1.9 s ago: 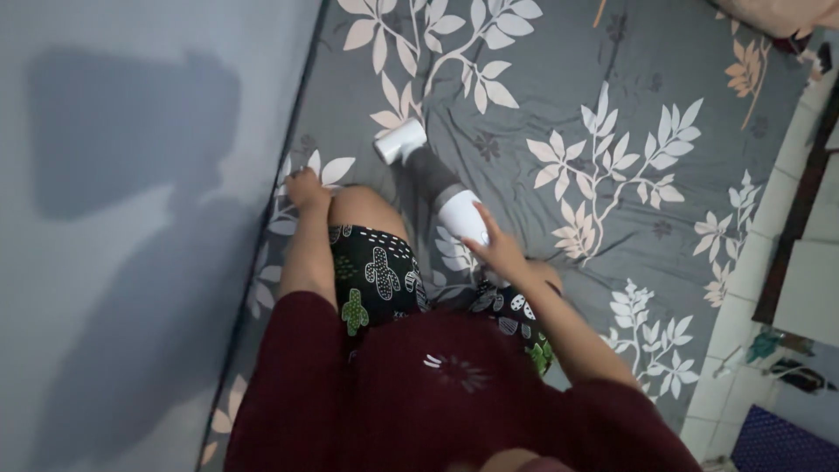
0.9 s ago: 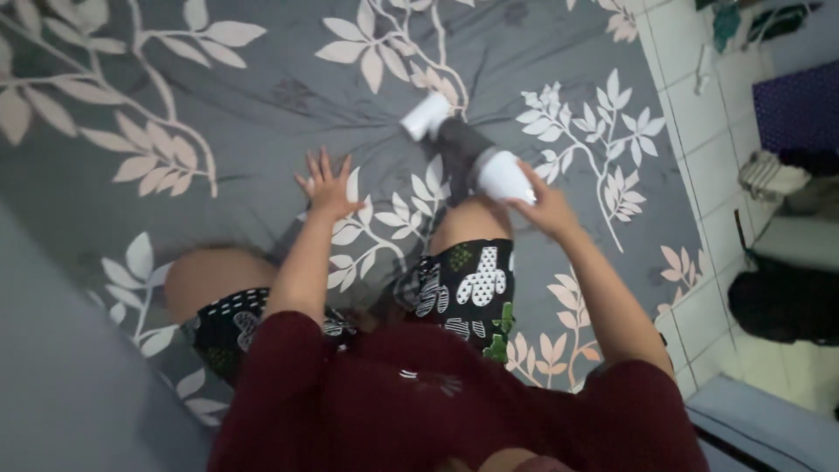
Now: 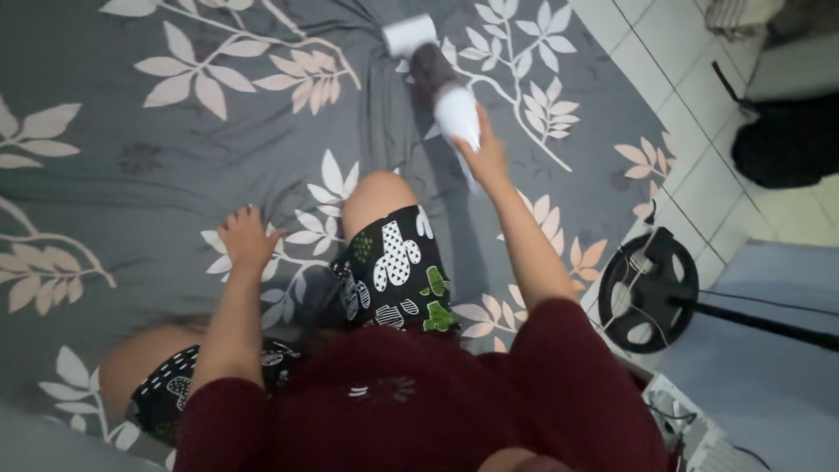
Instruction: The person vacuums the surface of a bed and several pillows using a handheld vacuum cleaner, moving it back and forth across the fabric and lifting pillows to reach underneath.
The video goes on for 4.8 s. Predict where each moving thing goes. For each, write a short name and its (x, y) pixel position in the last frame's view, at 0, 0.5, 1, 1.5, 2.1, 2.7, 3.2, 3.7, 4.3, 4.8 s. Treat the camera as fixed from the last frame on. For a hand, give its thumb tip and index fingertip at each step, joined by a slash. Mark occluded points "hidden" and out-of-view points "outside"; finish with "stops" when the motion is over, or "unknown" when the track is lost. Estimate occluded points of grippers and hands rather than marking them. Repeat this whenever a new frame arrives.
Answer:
white and gray handheld vacuum cleaner: (443, 94) (512, 137) (529, 9) (495, 51) outside (495, 88) (476, 94) (401, 125) (102, 304) (220, 286)
left hand: (283, 231)/(258, 208) (297, 201)/(292, 188) (342, 128)/(328, 89) (372, 89)/(320, 47) (373, 94)/(325, 61) (349, 101)/(322, 55) (348, 153)/(341, 131) (225, 311)/(171, 327) (249, 355)/(203, 379) (251, 349)/(209, 371)
right hand: (455, 140)/(482, 104) (511, 179)/(543, 155) (521, 52)/(557, 29) (508, 95)/(532, 75) outside (510, 139)/(532, 109) (500, 145)/(514, 103) (453, 149)/(439, 101) (181, 288)/(123, 256) (283, 279)/(234, 250)

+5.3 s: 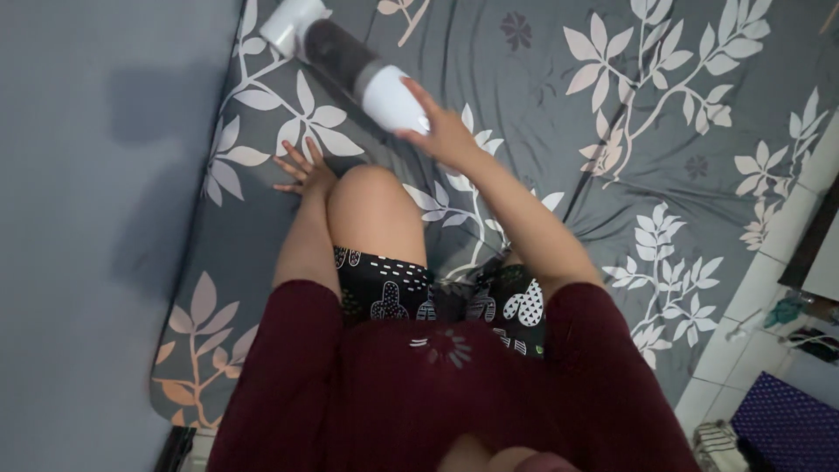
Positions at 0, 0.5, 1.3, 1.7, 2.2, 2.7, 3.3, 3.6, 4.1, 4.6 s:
white and gray handheld vacuum cleaner: (362, 76) (533, 167) (578, 108) (586, 239) (632, 340) (675, 314) (580, 434) (636, 399) (628, 424) outside
left hand: (345, 175)/(304, 137) (359, 180)/(301, 136) (355, 178)/(296, 136) (337, 156)/(274, 110) (545, 271)/(581, 255) (507, 335)/(551, 299) (505, 332)/(543, 300) (471, 355)/(498, 328) (458, 359)/(467, 334) (477, 414)/(478, 392)
right hand: (404, 141)/(412, 81) (544, 226)/(575, 186) (546, 149)/(593, 145) (559, 294)/(595, 283) (602, 359)/(634, 372) (653, 316)/(684, 334) (551, 457)/(576, 469) (604, 412)/(631, 429) (599, 440)/(628, 452) outside

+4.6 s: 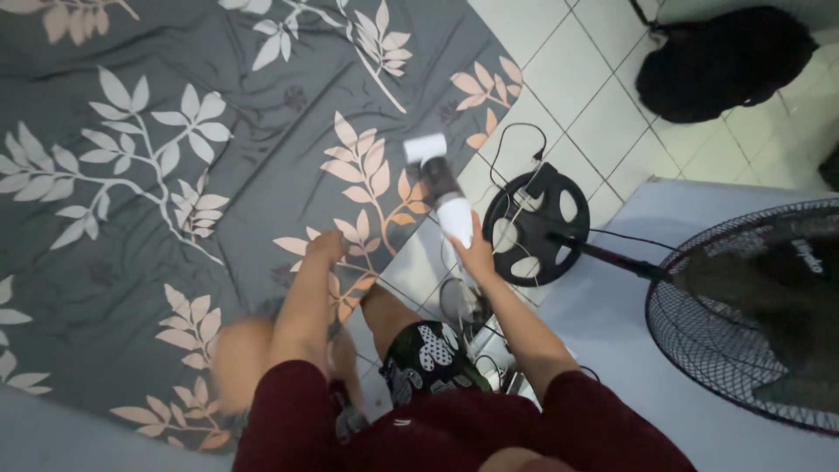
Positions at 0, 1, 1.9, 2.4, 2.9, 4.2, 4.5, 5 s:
white and gray handheld vacuum cleaner: (446, 197) (334, 229) (199, 342) (330, 296) (93, 271) (300, 346) (249, 423) (298, 356)
left hand: (349, 248)/(342, 234) (294, 341)/(282, 336) (336, 343)/(326, 344) (331, 321)/(309, 321) (288, 349)/(284, 345) (383, 385)/(361, 388) (392, 386)/(375, 391) (388, 372)/(375, 373)
right hand: (451, 238)/(475, 209) (383, 240)/(353, 207) (241, 328)/(195, 321) (368, 285)/(329, 269) (113, 277)/(93, 254) (341, 332)/(302, 326) (287, 399)/(245, 404) (341, 337)/(300, 335)

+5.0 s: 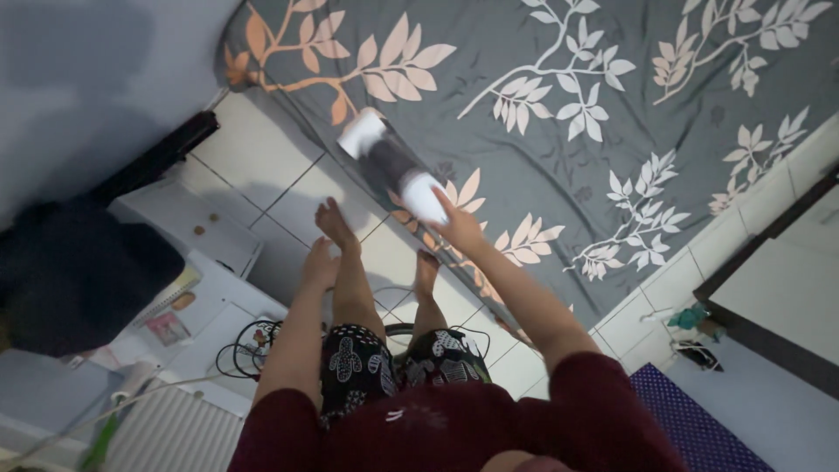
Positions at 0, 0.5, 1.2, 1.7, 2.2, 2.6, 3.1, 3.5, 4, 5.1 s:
white and gray handheld vacuum cleaner: (404, 176) (386, 162) (528, 303) (559, 254) (508, 200) (509, 324) (569, 334) (589, 207) (550, 346) (549, 304)
left hand: (340, 256)/(330, 239) (367, 252)/(361, 237) (419, 270)/(416, 257) (414, 266)/(410, 250) (368, 220)/(369, 202) (391, 229)/(393, 213) (416, 235)/(417, 219) (438, 246)/(437, 231) (460, 262)/(458, 251) (482, 254)/(492, 225)
right hand: (427, 226)/(434, 185) (405, 214)/(415, 176) (530, 347)/(548, 321) (555, 304)/(581, 282) (488, 242)/(520, 228) (490, 359)/(516, 355) (539, 364)/(559, 370) (560, 233)/(592, 230) (533, 379)/(553, 372) (536, 341)/(555, 323)

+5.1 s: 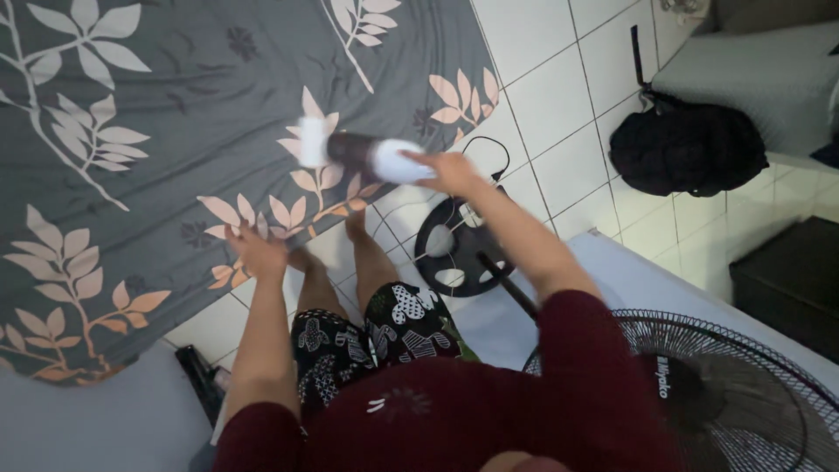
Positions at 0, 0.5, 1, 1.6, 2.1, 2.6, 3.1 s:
white and gray handheld vacuum cleaner: (370, 156) (538, 122) outside (445, 192) (110, 55) outside (257, 121)
left hand: (277, 236)/(242, 217) (286, 252)/(268, 241) (306, 233)/(290, 222) (224, 242)/(200, 229) (130, 208)/(83, 187) (131, 212)/(90, 192) (116, 109)/(78, 73)
right hand: (416, 186)/(402, 150) (560, 160)/(578, 118) (439, 43)/(469, 2) (460, 236)/(485, 204) (184, 106)/(165, 48) (25, 115)/outside (294, 166)/(295, 118)

